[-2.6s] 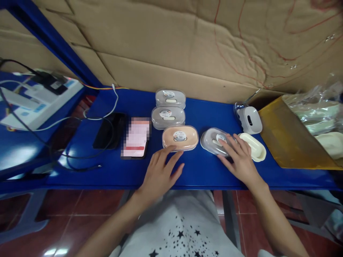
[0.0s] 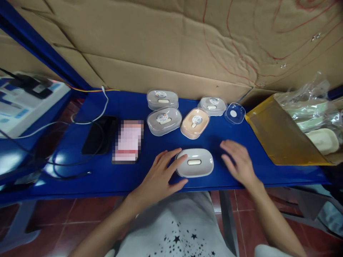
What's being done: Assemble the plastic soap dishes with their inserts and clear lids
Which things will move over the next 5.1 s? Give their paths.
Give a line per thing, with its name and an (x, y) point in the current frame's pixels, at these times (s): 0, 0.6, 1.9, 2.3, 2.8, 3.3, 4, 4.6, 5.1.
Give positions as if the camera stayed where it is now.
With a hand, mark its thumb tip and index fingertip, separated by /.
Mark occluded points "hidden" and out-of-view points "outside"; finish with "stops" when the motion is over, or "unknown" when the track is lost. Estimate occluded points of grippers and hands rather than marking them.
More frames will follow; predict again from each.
clear lid with sticker: (235, 113) (222, 146) (222, 143) (194, 163) (192, 164) (194, 161) (197, 165) stops
peach slotted insert: (195, 124) (195, 124) (195, 124) (195, 124) (195, 124) (195, 124) (192, 114) (202, 121) (201, 123)
clear lid with sticker: (196, 121) (196, 121) (196, 121) (196, 121) (196, 121) (196, 121) (194, 109) (209, 114) (220, 127)
grey slotted insert: (165, 121) (165, 121) (165, 121) (165, 121) (165, 121) (165, 121) (167, 121) (177, 131) (178, 129)
clear lid with sticker: (164, 119) (164, 119) (164, 119) (164, 119) (164, 119) (164, 119) (166, 119) (173, 119) (158, 120)
left hand: (183, 177)/(187, 158) (183, 176)/(188, 162) (183, 175)/(188, 160) (184, 176)/(188, 155) (184, 179)/(187, 158) (177, 167)/(179, 148) (167, 128)/(164, 118) (178, 129)/(175, 122) (181, 136)/(182, 132)
right hand: (221, 157)/(218, 145) (241, 151)/(237, 150) (217, 154)/(225, 139) (204, 179)/(196, 163) (195, 181)/(189, 164) (200, 177)/(193, 160) (202, 126)/(197, 119) (209, 120)/(211, 115) (194, 136)/(196, 125)

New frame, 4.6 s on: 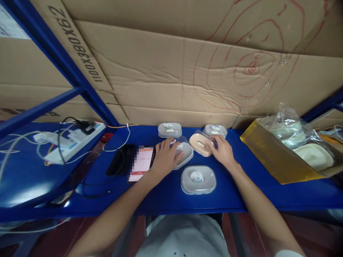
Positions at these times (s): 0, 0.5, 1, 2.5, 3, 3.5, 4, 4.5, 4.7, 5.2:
cream soap dish base: hidden hidden hidden (202, 182) (202, 179) (203, 177) (203, 174) stops
grey slotted insert: (198, 181) (198, 181) (198, 181) (202, 179) (200, 168) (201, 166) (202, 162) (206, 151) stops
clear lid with sticker: (198, 178) (198, 178) (198, 178) (214, 144) (203, 146) (203, 146) (203, 146) hidden hidden hidden
peach slotted insert: (201, 144) (199, 146) (202, 141) (211, 133) stops
clear lid with sticker: (205, 138) (213, 147) (226, 155) stops
cream soap dish base: hidden hidden (199, 149) (197, 139) stops
grey slotted insert: (181, 153) (182, 152) (182, 151) (177, 148) stops
clear lid with sticker: (177, 143) (167, 145) stops
grey slotted insert: (215, 131) (215, 131) (215, 131) (215, 131) (215, 131) (215, 131) (215, 131) (223, 130) (227, 129) (227, 134)
clear lid with sticker: (215, 129) (215, 129) (215, 129) (215, 129) (215, 129) (215, 129) (215, 129) (223, 128) (226, 127) (227, 131)
left hand: (182, 152)/(179, 146) (184, 157)/(185, 155) (185, 156)/(185, 155) (199, 200)/(203, 180) (198, 173)/(201, 168) (197, 170)/(200, 167) (200, 183)/(205, 160) (195, 182)/(205, 165) stops
right hand: (207, 143)/(209, 139) (196, 157)/(197, 148) (204, 148)/(203, 145) (209, 152)/(207, 143) (200, 179)/(192, 161) (200, 177)/(193, 162) (201, 167)/(195, 155) (222, 134)/(220, 129) (226, 130)/(224, 123) (223, 140)/(224, 129)

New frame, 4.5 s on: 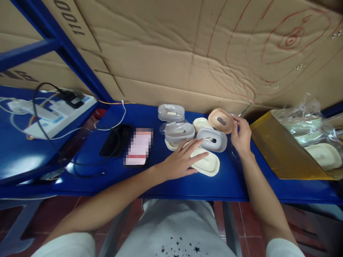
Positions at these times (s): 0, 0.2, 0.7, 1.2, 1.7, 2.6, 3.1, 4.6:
grey slotted insert: (234, 118) (235, 118) (233, 123) (235, 125) (236, 132) (231, 124) (238, 128) (245, 131)
clear lid with sticker: (235, 116) (235, 116) (235, 120) (236, 120) (240, 121) hidden hidden hidden
grey slotted insert: (171, 113) (171, 113) (171, 113) (171, 113) (171, 113) (175, 115) (176, 115) (205, 118)
clear lid with sticker: (170, 109) (170, 109) (170, 109) (170, 109) (170, 109) (173, 111) (175, 110) (201, 126)
left hand: (195, 170)/(207, 154) (195, 170)/(207, 154) (196, 169)/(206, 155) (197, 169)/(206, 157) (196, 169)/(205, 158) (174, 116)/(176, 108) (179, 113)/(177, 106) (199, 118)/(202, 117)
right hand: (230, 123)/(228, 117) (234, 119)/(233, 111) (228, 130)/(231, 118) (239, 124)/(237, 122) (244, 121)/(246, 121) (238, 127)/(235, 127) (252, 119)/(249, 121) (227, 125)/(226, 121)

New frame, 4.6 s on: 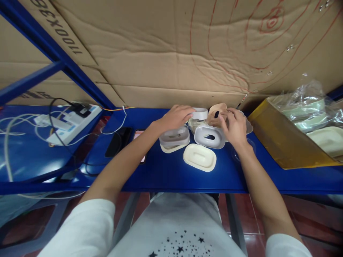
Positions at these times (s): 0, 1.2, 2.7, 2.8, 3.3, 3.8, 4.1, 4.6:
cream soap dish base: (199, 157) (183, 165) (187, 169) (187, 169) (186, 168) (185, 164) stops
grey slotted insert: (210, 136) (210, 136) (197, 157) (192, 158) (187, 160) stops
clear lid with sticker: hidden (170, 129) (168, 131) (168, 131) (168, 131) (168, 131) (170, 131) (173, 137)
left hand: (191, 114)/(196, 113) (178, 147)/(185, 138) (180, 177)/(181, 153) (181, 177)/(182, 153) (181, 175)/(181, 152) (174, 162)/(176, 146) (172, 136)/(166, 119) (179, 151)/(174, 128)
right hand: (220, 118)/(220, 115) (186, 163)/(180, 160) (197, 142)/(194, 140) (194, 150)/(190, 140) (196, 177)/(182, 160) (193, 178)/(180, 163) (193, 155)/(188, 143) (195, 162)/(193, 134)

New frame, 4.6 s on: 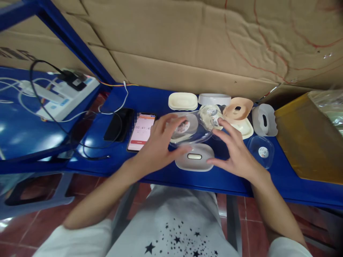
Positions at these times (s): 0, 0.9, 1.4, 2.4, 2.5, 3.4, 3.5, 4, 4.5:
grey slotted insert: (195, 157) (196, 158) (196, 159) (204, 150) (206, 150) (208, 147) (209, 148) (206, 151) (206, 151)
grey slotted insert: (181, 126) (181, 126) (181, 126) (184, 120) (185, 112) (175, 100) stops
clear lid with sticker: (184, 128) (196, 157) (196, 156) (205, 149) (205, 148) (209, 146) (209, 147) (206, 149) (206, 149)
cream soap dish base: (179, 135) (179, 135) (179, 135) (179, 135) (179, 135) (182, 129) stops
left hand: (189, 147)/(187, 118) (190, 172)/(197, 151) (192, 172)/(200, 152) (177, 127)/(180, 123) (178, 121)/(180, 117) (178, 123)/(179, 116) (180, 131)/(181, 122) (179, 139)/(183, 125) (177, 139)/(182, 127)
right hand: (207, 161)/(212, 130) (204, 172)/(202, 156) (205, 173)/(205, 158) (209, 165)/(214, 150) (210, 164)/(215, 149) (212, 162)/(219, 148) (213, 163)/(218, 148) (245, 131)/(242, 120) (233, 125)/(232, 114)

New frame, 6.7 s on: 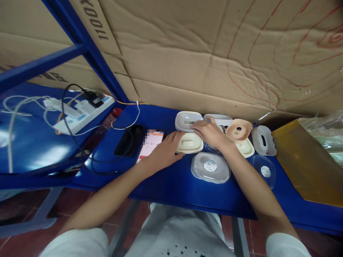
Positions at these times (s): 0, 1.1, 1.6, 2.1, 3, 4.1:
grey slotted insert: (189, 121) (187, 136) (187, 136) (187, 138) (186, 137) (188, 142)
left hand: (181, 153)/(187, 135) (180, 147)/(182, 134) (179, 147)/(184, 136) (178, 146)/(183, 137) (176, 144)/(185, 139) (182, 153)/(185, 138)
right hand: (195, 130)/(190, 130) (194, 145)/(190, 146) (193, 146)/(188, 146) (193, 149)/(191, 148) (194, 147)/(189, 145) (245, 132)/(243, 130)

